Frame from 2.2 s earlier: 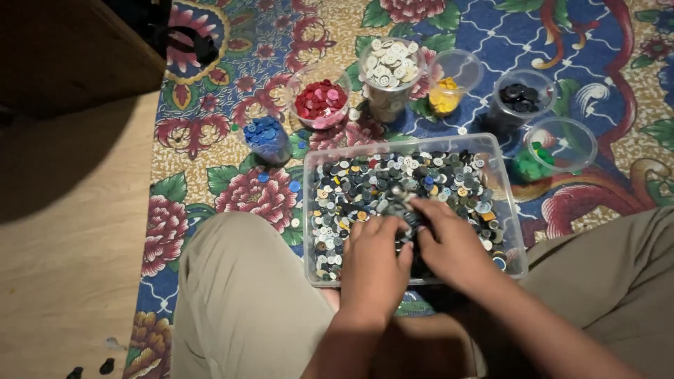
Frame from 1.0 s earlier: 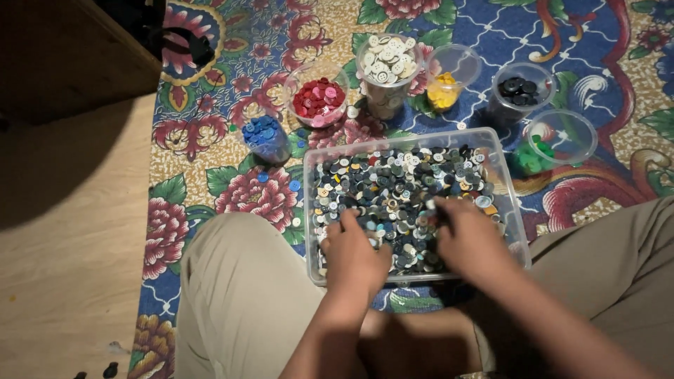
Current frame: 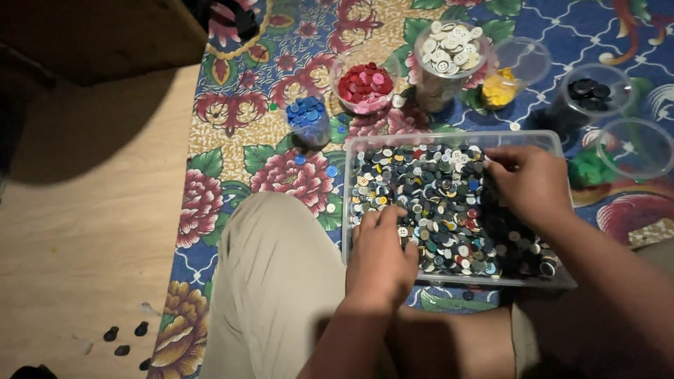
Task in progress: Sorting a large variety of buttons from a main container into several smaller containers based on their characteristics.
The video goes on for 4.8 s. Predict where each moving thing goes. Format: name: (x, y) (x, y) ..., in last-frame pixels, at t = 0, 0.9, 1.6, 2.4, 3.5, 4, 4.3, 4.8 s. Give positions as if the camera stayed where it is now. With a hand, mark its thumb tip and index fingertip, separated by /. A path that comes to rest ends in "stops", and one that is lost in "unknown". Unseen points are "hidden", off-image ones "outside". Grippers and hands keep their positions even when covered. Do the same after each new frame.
white buttons: hidden (468, 162) (481, 166) (482, 175) (482, 212) (482, 212) (484, 214) (485, 208)
left hand: (407, 248)/(402, 214) (407, 247)/(404, 212) (407, 246)/(404, 212) (407, 249)/(406, 215) (417, 263)/(424, 228) stops
right hand: (493, 167)/(493, 154) (471, 166)/(474, 166) (480, 172)/(479, 161) (487, 181)/(479, 170) (496, 191)/(476, 187) (496, 187)/(473, 188) (497, 186)/(472, 187) (491, 198)/(473, 179)

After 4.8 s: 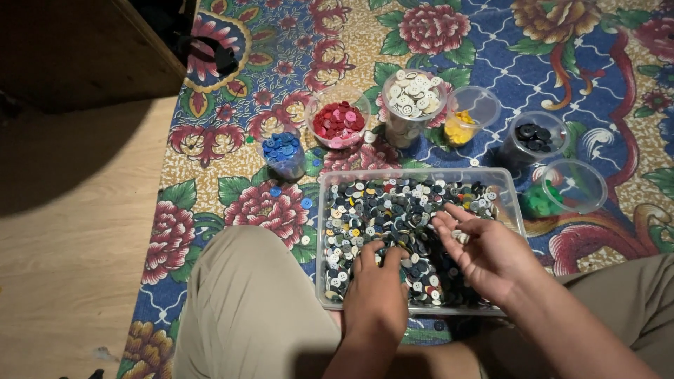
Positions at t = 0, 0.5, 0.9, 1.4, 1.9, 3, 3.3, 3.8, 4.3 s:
left hand: (398, 292)/(403, 256) (398, 292)/(403, 257) (389, 292)/(405, 261) (390, 293)/(405, 262) (389, 286)/(404, 266) (378, 260)/(387, 232) (379, 280)/(389, 251) (385, 294)/(398, 265) (388, 281)/(400, 261)
right hand: (465, 227)/(448, 208) (476, 218)/(473, 203) (457, 110)/(453, 100) (482, 161)/(475, 135) (450, 266)/(424, 231) (472, 250)/(464, 233) (450, 242)/(449, 227) (449, 265)/(434, 255) (430, 244)/(416, 227)

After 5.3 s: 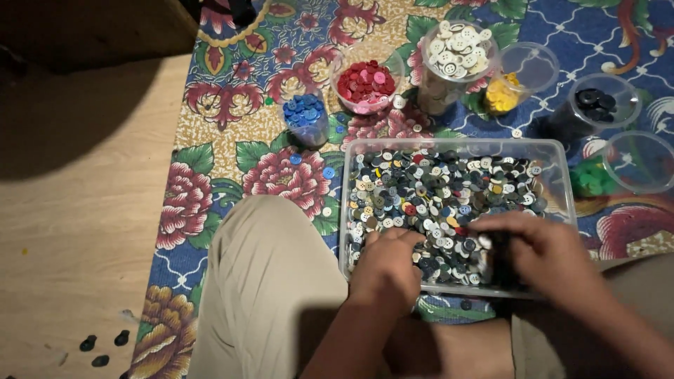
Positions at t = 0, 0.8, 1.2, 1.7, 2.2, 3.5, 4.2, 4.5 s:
white button: hidden hidden (514, 233) (498, 245) (515, 229) hidden hidden hidden
left hand: (403, 272)/(420, 243) (462, 236)/(463, 222) (465, 229)/(463, 223) (494, 252)/(492, 249) (496, 249)/(511, 226) (426, 273)/(433, 239) (429, 263)/(427, 275) (423, 280)/(412, 280)
right hand: (515, 250)/(475, 230) (496, 245)/(492, 232) (498, 244)/(499, 210) (536, 226)/(514, 209) (538, 226)/(495, 211) (551, 141)/(521, 129) (522, 260)/(484, 233) (484, 298)/(457, 294)

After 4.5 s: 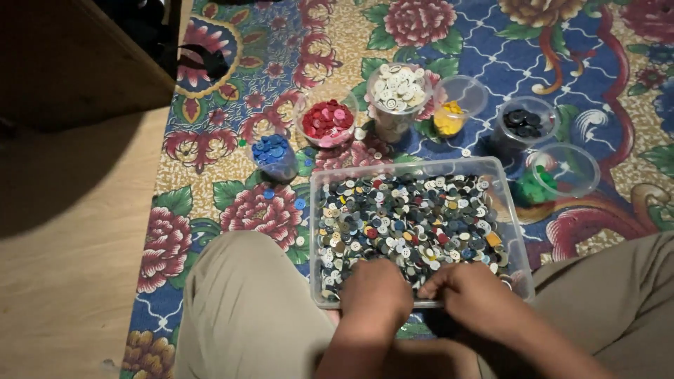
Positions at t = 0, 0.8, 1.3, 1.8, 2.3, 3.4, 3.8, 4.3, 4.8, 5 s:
left hand: (394, 289)/(385, 290) (369, 228)/(371, 214) (387, 255)/(384, 237) (391, 254)/(387, 247) (362, 220)/(361, 211) (374, 194)/(358, 167) (391, 217)/(380, 193) (399, 262)/(400, 264) (384, 255)/(387, 261) (379, 247)/(378, 247)
right hand: (451, 301)/(428, 300) (424, 204)/(418, 187) (417, 262)/(404, 253) (415, 233)/(397, 210) (480, 228)/(467, 201) (455, 184)/(462, 173) (403, 214)/(399, 202) (502, 269)/(461, 266) (461, 230)/(447, 224) (401, 234)/(397, 219)

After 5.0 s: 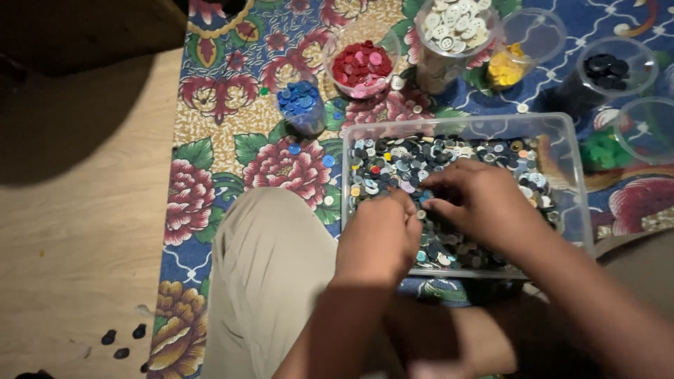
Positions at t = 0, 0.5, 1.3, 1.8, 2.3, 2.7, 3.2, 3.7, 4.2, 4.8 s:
blue button: (423, 198) (478, 189) (482, 200) (442, 212) hidden hidden hidden hidden hidden hidden
left hand: (410, 221)/(408, 221) (431, 192)/(434, 181) (464, 200)/(470, 193) (434, 210)/(436, 202) (280, 104)/(273, 101) (352, 197)/(370, 178) (406, 245)/(428, 212) (411, 252)/(414, 234) (429, 253)/(431, 230) (439, 259)/(438, 232)
right hand: (433, 207)/(430, 189) (491, 202)/(488, 198) (495, 208)/(483, 203) (455, 218)/(442, 216) (448, 213)/(435, 208) (521, 215)/(494, 241) (511, 235)/(493, 216) (458, 244)/(452, 220) (514, 238)/(505, 223) (481, 243)/(478, 237)

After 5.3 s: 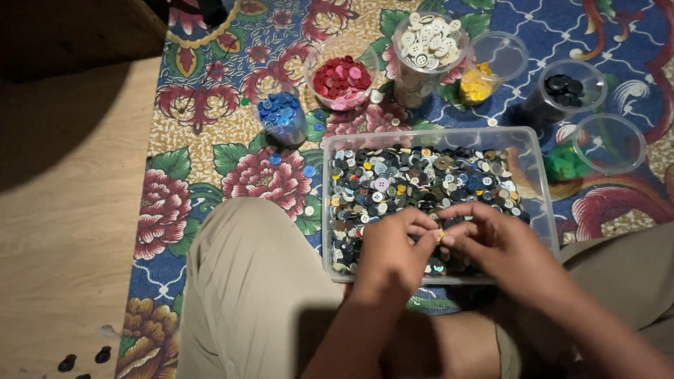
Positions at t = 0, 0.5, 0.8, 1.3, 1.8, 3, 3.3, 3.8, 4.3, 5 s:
yellow button: (480, 193) (476, 190) (480, 190) (473, 201) (465, 214) (498, 80) hidden hidden hidden hidden
left hand: (429, 239)/(436, 230) (426, 243)/(426, 232) (424, 243)/(422, 233) (450, 237)/(457, 225) (456, 226)/(460, 212) (440, 244)/(431, 225) (429, 245)/(423, 225) (421, 262)/(418, 241) (410, 254)/(415, 235) (414, 232)/(418, 202)
right hand: (453, 243)/(439, 217) (483, 199)/(485, 182) (491, 200)/(491, 190) (460, 244)/(444, 245) (472, 232)/(449, 225) (526, 80)/(512, 83) (541, 141)/(530, 127) (451, 259)/(422, 233) (481, 263)/(442, 233) (462, 246)/(445, 203)

